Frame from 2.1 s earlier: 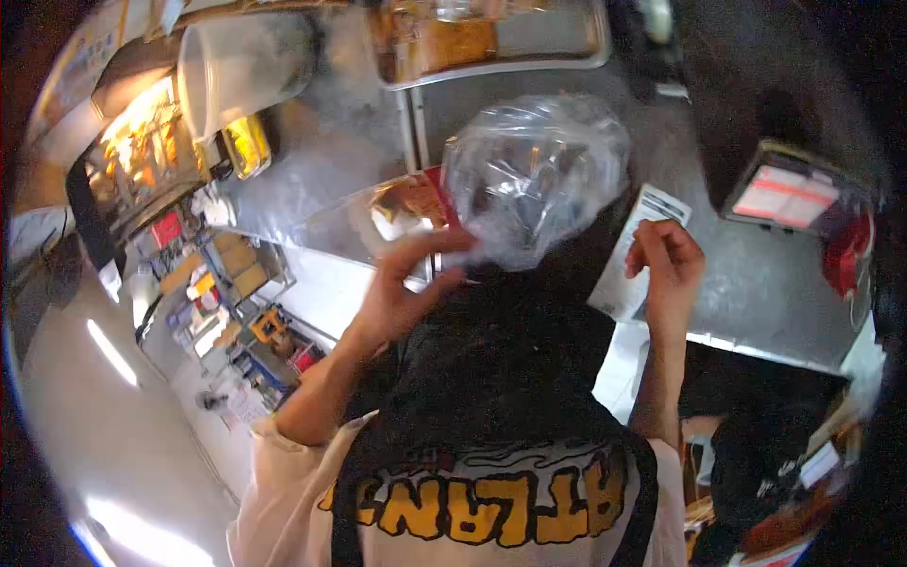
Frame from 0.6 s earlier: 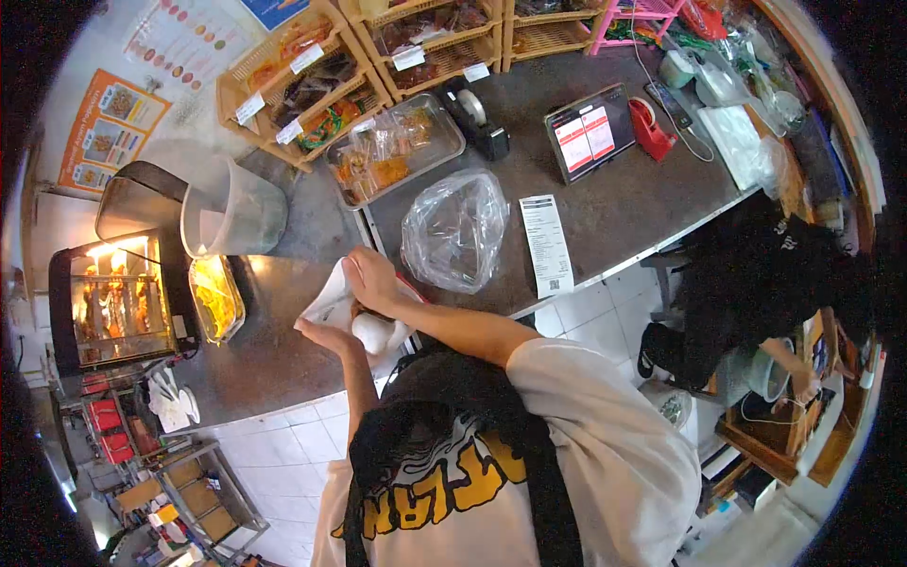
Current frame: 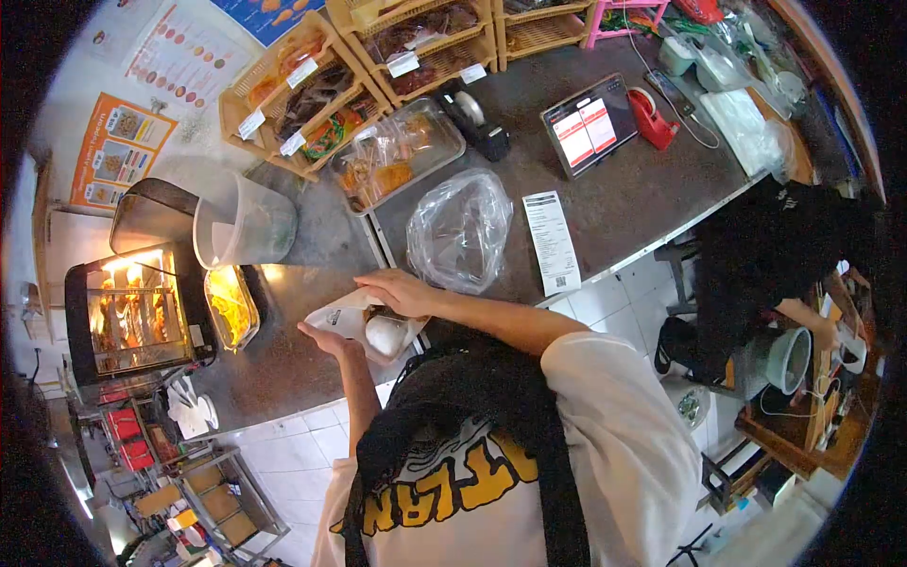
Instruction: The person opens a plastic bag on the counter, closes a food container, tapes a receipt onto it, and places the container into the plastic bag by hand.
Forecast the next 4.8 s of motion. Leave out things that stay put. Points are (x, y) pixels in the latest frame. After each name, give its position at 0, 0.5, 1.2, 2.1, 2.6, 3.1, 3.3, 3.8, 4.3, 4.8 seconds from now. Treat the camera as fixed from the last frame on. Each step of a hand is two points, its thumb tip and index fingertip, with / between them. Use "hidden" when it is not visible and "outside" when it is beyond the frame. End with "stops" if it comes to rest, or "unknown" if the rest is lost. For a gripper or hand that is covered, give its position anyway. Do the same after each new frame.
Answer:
white and red paper food box: (368, 323) (371, 313) (375, 319) (375, 337) (375, 334) (364, 341) (367, 341) (364, 342) (373, 342) (360, 333)
left hand: (299, 324)/(318, 310) (302, 316)/(319, 302) (312, 315)/(314, 312) (333, 349)/(331, 334) (380, 363)/(340, 343) (350, 359)/(332, 351) (357, 361)/(334, 352) (361, 365)/(338, 353) (367, 368)/(333, 353) (374, 367)/(343, 348)
right hand: (374, 287)/(363, 277) (373, 279)/(373, 272) (367, 275)/(355, 270) (400, 284)/(379, 284) (410, 336)/(392, 292) (387, 328)/(381, 294) (398, 331)/(386, 297) (396, 340)/(383, 300) (415, 331)/(397, 296) (403, 313)/(386, 297)

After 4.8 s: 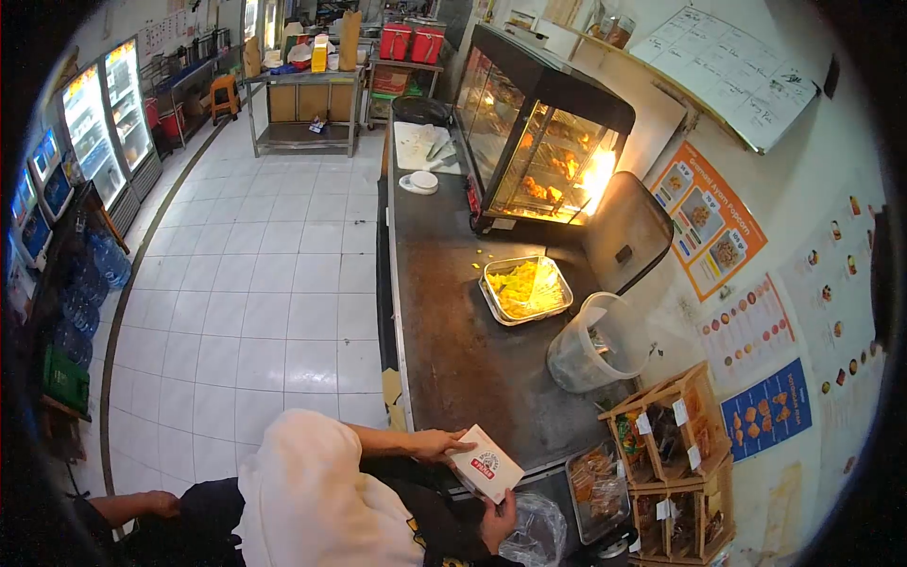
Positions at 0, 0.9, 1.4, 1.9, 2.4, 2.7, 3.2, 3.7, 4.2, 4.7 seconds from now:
white and red paper food box: (485, 464) (484, 465) (485, 464) (498, 461) (495, 454) (495, 454) (496, 457) (496, 458) (496, 460) (515, 467)
left hand: (452, 469)/(478, 446) (441, 459)/(468, 454) (448, 461)/(465, 453) (476, 479)/(498, 465) (488, 482)/(515, 454) (483, 479)/(509, 437) (487, 478)/(504, 433) (487, 479)/(509, 434) (485, 478)/(511, 437) (500, 487)/(536, 463)
right hand: (488, 500)/(506, 489) (491, 505)/(498, 499) (490, 505)/(501, 498) (501, 500)/(507, 494) (485, 486)/(517, 458) (481, 483)/(521, 452) (485, 484)/(529, 453) (486, 484)/(528, 449) (487, 477)/(525, 445) (540, 548)/(574, 552)

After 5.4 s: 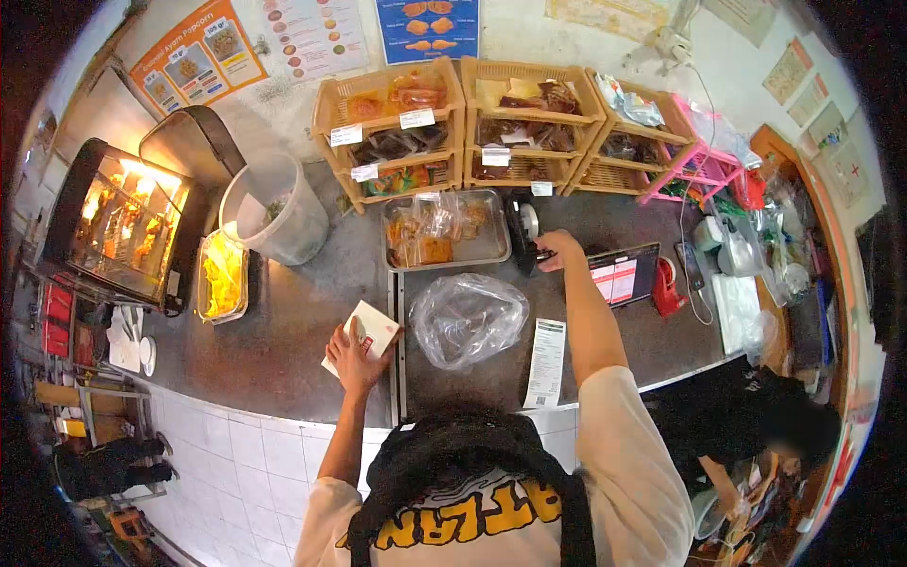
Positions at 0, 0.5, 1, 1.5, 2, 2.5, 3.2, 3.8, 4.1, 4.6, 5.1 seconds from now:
white and red paper food box: (361, 340) (368, 338) (363, 342) (350, 367) (345, 375) (349, 373) (348, 365) (349, 352) (354, 359) (348, 372) (342, 361)
printed paper receipt: (546, 363) (546, 363) (546, 363) (546, 363) (546, 363) (546, 363) (546, 363) (543, 358) (454, 323) (357, 364) (355, 363)
left hand: (388, 351)/(353, 320) (392, 349)/(358, 318) (387, 356)/(353, 324) (373, 378)/(343, 346) (367, 388)/(338, 356) (365, 391)/(337, 355) (368, 383)/(338, 349) (372, 364)/(332, 337) (343, 361)/(334, 353) (364, 396)/(339, 384) (344, 394)/(333, 393)
right hand: (533, 240)/(538, 245) (541, 267)/(541, 271) (546, 272)/(551, 272) (418, 350)/(417, 350) (369, 382)/(373, 378) (378, 380)/(392, 379) (489, 372)/(498, 346) (551, 361)/(556, 357) (453, 345)/(454, 334) (360, 364)/(372, 368) (361, 363)/(368, 364)

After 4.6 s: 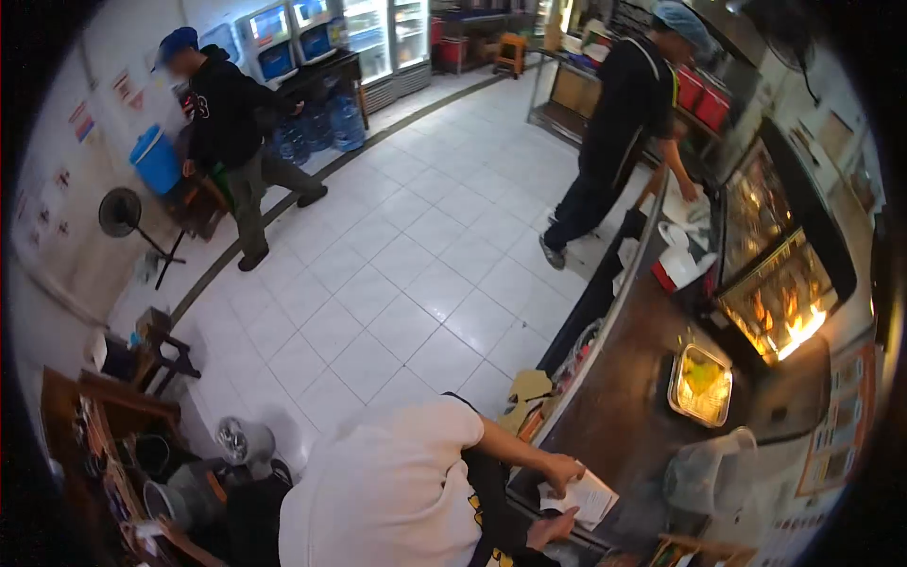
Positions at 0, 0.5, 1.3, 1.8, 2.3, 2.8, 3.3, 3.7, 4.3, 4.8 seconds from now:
white and red paper food box: (584, 496) (593, 491) (588, 491) (582, 500) (570, 508) (562, 516) (564, 519) (559, 519) (554, 524) (570, 513)
printed paper receipt: (581, 500) (580, 493) (584, 491) (585, 497) (573, 507) (567, 516) (570, 519) (564, 521) (558, 525) (568, 511)
left hand: (558, 496)/(578, 475) (571, 480)/(573, 460) (576, 461)/(580, 451) (563, 498)/(602, 485) (548, 506)/(590, 516) (536, 524)/(572, 541) (518, 546)/(551, 566) (520, 549)/outside (523, 548)/outside (541, 520)/(589, 528)
right hand: (580, 505)/(567, 507) (577, 499)/(570, 500) (591, 518)/(589, 527) (584, 508)/(581, 517) (563, 517)/(558, 523) (548, 540)/(544, 544) (447, 554)/(446, 550) outside/(457, 566) outside outside

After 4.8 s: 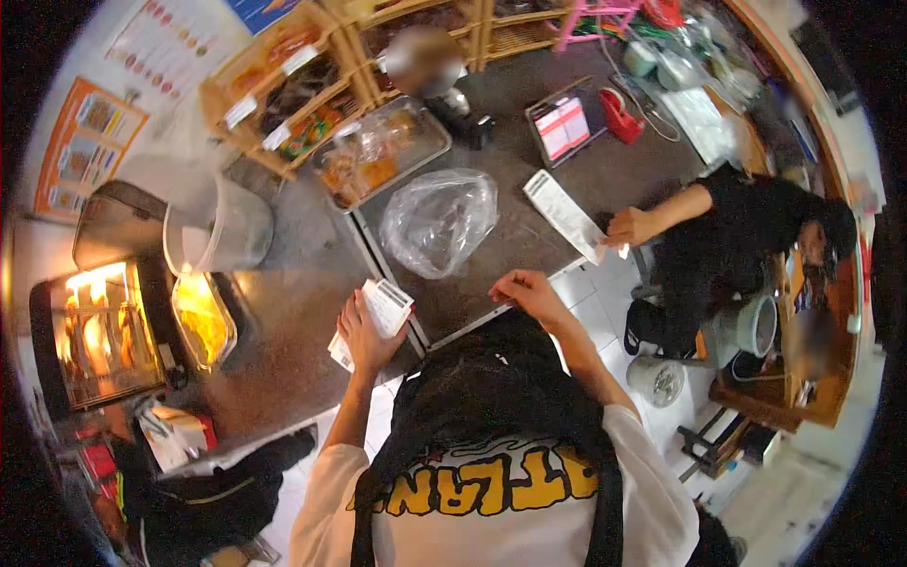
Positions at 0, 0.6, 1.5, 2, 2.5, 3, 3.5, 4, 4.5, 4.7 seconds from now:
left hand: (404, 325)/(357, 293) (399, 321)/(354, 284) (397, 320)/(355, 283) (396, 326)/(349, 289) (398, 332)/(351, 297) (396, 331)/(351, 298) (396, 329)/(351, 297) (394, 330)/(349, 298) (395, 333)/(351, 301) (373, 333)/(332, 314)
right hand: (501, 281)/(500, 288) (469, 110)/(478, 111) (488, 132)/(489, 135) (453, 183)/(454, 187) (395, 289)/(400, 287) (387, 294)/(389, 288) (390, 295)/(392, 287) (402, 298)/(404, 294) (405, 329)/(384, 311) (405, 314)/(391, 286)

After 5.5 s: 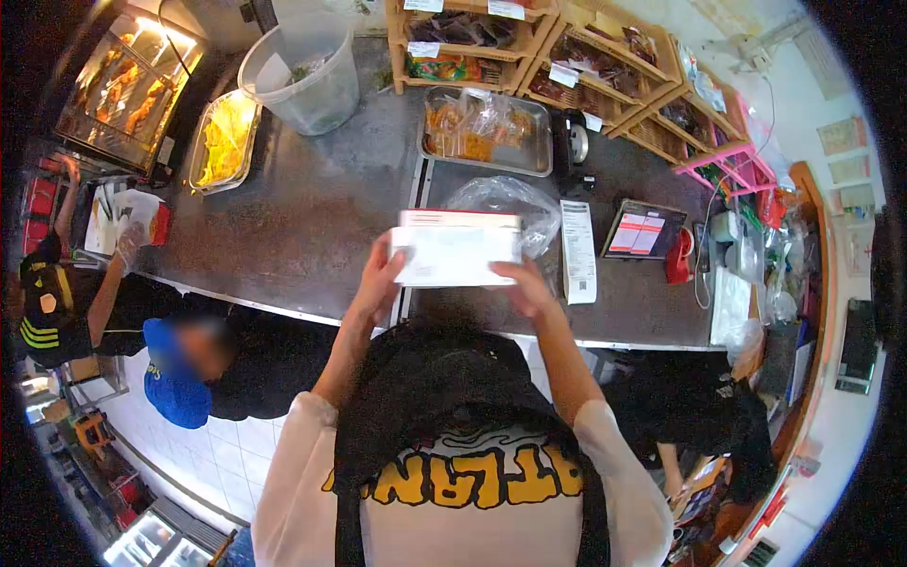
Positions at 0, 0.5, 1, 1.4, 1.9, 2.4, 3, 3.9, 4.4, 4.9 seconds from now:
white and red paper food box: (458, 245) (518, 223) (478, 211) (456, 217) (473, 232) (468, 240) (467, 239) (479, 247) (465, 251) (474, 237)
printed paper receipt: (453, 257) (517, 227) (477, 213) (457, 218) (474, 236) (469, 243) (468, 242) (479, 247) (460, 249) (466, 233)
clear plastic bag: (507, 206) (488, 223) (462, 217) (441, 214) (457, 228) (457, 231) (466, 232) (484, 245) (476, 255) (494, 243)
left hand: (401, 250)/(400, 234) (456, 244)/(445, 239) (428, 238)/(416, 231) (402, 235)/(397, 214) (426, 261)/(428, 239) (436, 258)/(426, 242) (444, 255)/(415, 242) (450, 257)/(431, 250) (431, 273)/(419, 268) (447, 272)/(441, 267)
right hand: (494, 265)/(495, 249) (556, 248)/(555, 233) (503, 224)/(512, 214) (482, 222)/(492, 208) (498, 241)/(510, 221) (509, 233)/(509, 229) (530, 239)/(527, 236) (554, 267)/(562, 259) (464, 277)/(463, 234) (487, 260)/(472, 212)

